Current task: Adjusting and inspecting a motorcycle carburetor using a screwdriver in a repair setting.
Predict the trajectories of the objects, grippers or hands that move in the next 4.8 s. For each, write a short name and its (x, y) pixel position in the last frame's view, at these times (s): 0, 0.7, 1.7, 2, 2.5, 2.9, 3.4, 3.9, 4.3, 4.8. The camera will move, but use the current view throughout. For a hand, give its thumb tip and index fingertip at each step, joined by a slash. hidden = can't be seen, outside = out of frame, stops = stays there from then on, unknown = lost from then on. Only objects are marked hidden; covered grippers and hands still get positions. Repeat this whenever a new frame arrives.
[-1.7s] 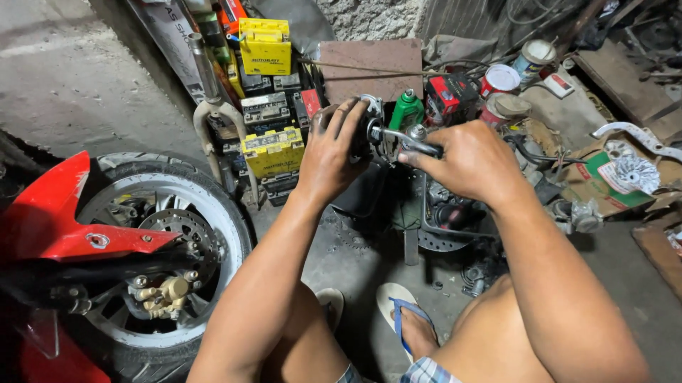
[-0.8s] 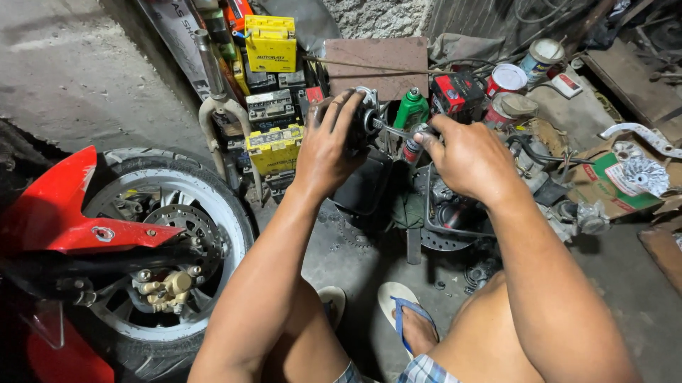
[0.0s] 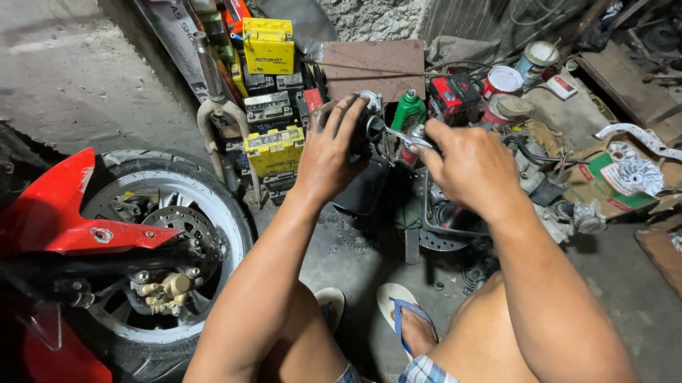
silver metal carburetor: (363, 121) (355, 117) (355, 126) (353, 124) (345, 122) (334, 115) (338, 112) (317, 110) (335, 110) (339, 111)
dark toothbrush: (412, 140) (396, 145) (397, 138) (414, 121) (402, 123) (381, 128) (377, 128) (384, 121) (392, 112) (394, 121)
left hand: (364, 160)/(365, 100) (361, 150)/(350, 92) (363, 159)/(340, 96) (368, 154)/(334, 93) (346, 110)/(334, 111) (326, 104)/(319, 112) (346, 115)/(308, 102) (337, 110)/(293, 101) (364, 128)/(307, 89) (371, 132)/(306, 90)
right hand: (424, 153)/(435, 143) (401, 154)/(417, 163) (408, 147)/(409, 141) (424, 140)/(425, 140) (419, 140)/(414, 129) (402, 147)/(401, 136) (382, 145)/(380, 136) (398, 146)/(392, 144) (407, 132)/(409, 117) (409, 137)/(408, 129)

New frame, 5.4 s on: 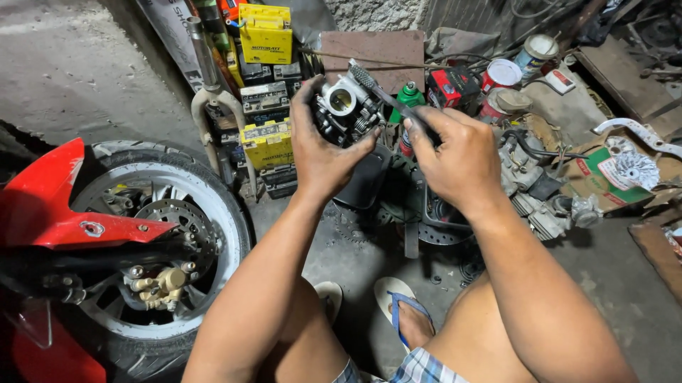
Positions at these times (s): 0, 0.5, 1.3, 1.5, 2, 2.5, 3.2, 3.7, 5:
silver metal carburetor: (348, 107) (346, 108) (338, 104) (357, 110) (328, 101) (319, 96) (356, 109) (343, 100) (359, 95)
dark toothbrush: (400, 107) (401, 111) (406, 116) (406, 107) (404, 116) (405, 113) (405, 104) (439, 87) (390, 88)
left hand: (378, 132)/(314, 78) (376, 134)/(314, 82) (365, 126)/(300, 80) (384, 139)/(324, 83) (360, 123)/(295, 79) (356, 117)/(284, 75) (381, 135)/(333, 78) (367, 125)/(307, 71) (383, 114)/(320, 73)
right hand: (411, 123)/(411, 115) (415, 130)/(414, 118) (421, 133)/(421, 123) (417, 127)/(416, 114) (419, 135)/(419, 122) (417, 132)/(418, 123) (423, 124)/(418, 113) (448, 113)/(443, 106) (373, 125)/(393, 92)

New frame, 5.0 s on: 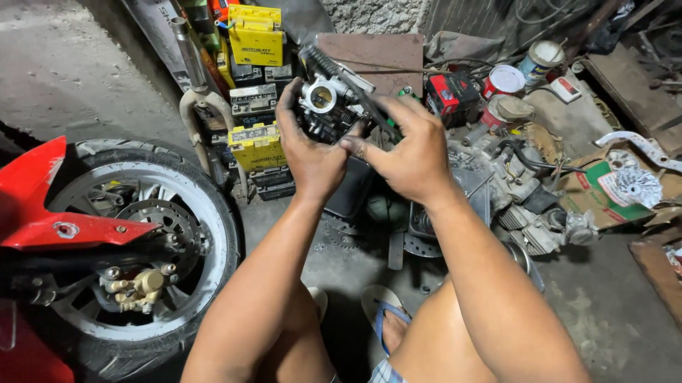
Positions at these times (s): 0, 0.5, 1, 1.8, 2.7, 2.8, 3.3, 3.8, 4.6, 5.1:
silver metal carburetor: (332, 104) (354, 103) (351, 114) (321, 108) (326, 105) (330, 106) (326, 103) (320, 102) (333, 106) (336, 107)
dark toothbrush: (362, 98) (401, 74) (397, 71) (374, 118) (386, 122) (387, 121) (363, 136) (368, 141) (369, 124) (387, 114)
left hand: (359, 123)/(292, 80) (387, 126)/(317, 86) (329, 107)/(349, 111) (351, 140)/(288, 91) (343, 139)/(283, 88) (348, 141)/(290, 87) (340, 140)/(285, 87) (336, 137)/(278, 87) (349, 144)/(297, 85) (352, 145)/(299, 87)
right hand: (345, 136)/(366, 102) (390, 95)/(394, 112) (380, 91)/(383, 113) (388, 134)/(383, 120) (399, 138)/(396, 127) (396, 137)/(393, 126) (378, 154)/(376, 140) (380, 158)/(377, 142) (387, 141)/(385, 130) (401, 133)/(402, 121)

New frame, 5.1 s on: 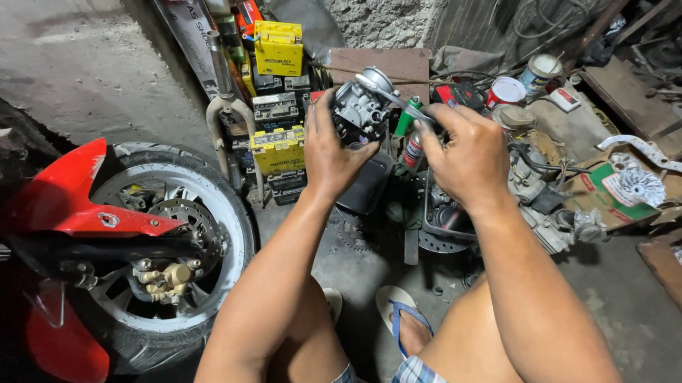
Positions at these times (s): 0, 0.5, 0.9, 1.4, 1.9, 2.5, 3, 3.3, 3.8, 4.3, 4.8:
dark toothbrush: (410, 110) (395, 123) (399, 123) (406, 114) (404, 112) (404, 113) stops
left hand: (374, 141)/(330, 87) (378, 141)/(331, 86) (377, 142)/(331, 86) (376, 141)/(330, 86) (376, 139)/(328, 86) (375, 140)/(331, 88) (374, 142)/(330, 84) (372, 140)/(331, 86) (366, 136)/(341, 88) stops
right hand: (423, 127)/(423, 116) (408, 136)/(410, 127) (408, 135)/(410, 124) (417, 128)/(417, 120) (415, 130)/(416, 120) (413, 130)/(413, 121) (421, 129)/(421, 124) (419, 126)/(418, 116) (425, 130)/(424, 124) (422, 133)/(420, 126) (419, 133)/(417, 126)

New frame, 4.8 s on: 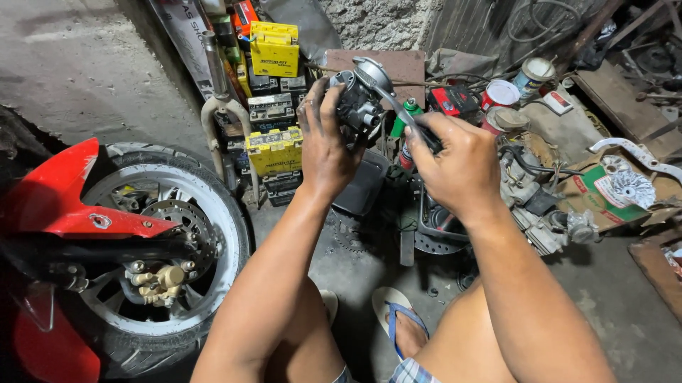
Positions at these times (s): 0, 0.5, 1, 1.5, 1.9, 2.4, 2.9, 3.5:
silver metal carburetor: (358, 98) (356, 97) (342, 98) (344, 102) (330, 98) stops
left hand: (364, 133)/(340, 87) (362, 131)/(338, 86) (354, 132)/(308, 84) (363, 133)/(310, 85) (360, 122)/(298, 91) (350, 113)/(301, 98) (346, 110)/(304, 101) (333, 101)/(314, 109)
right hand: (414, 135)/(412, 128) (424, 125)/(424, 116) (422, 127)/(420, 118) (413, 127)/(411, 119) (415, 128)/(416, 119) (415, 126)/(414, 115) (418, 122)/(417, 114) (413, 127)/(412, 117)

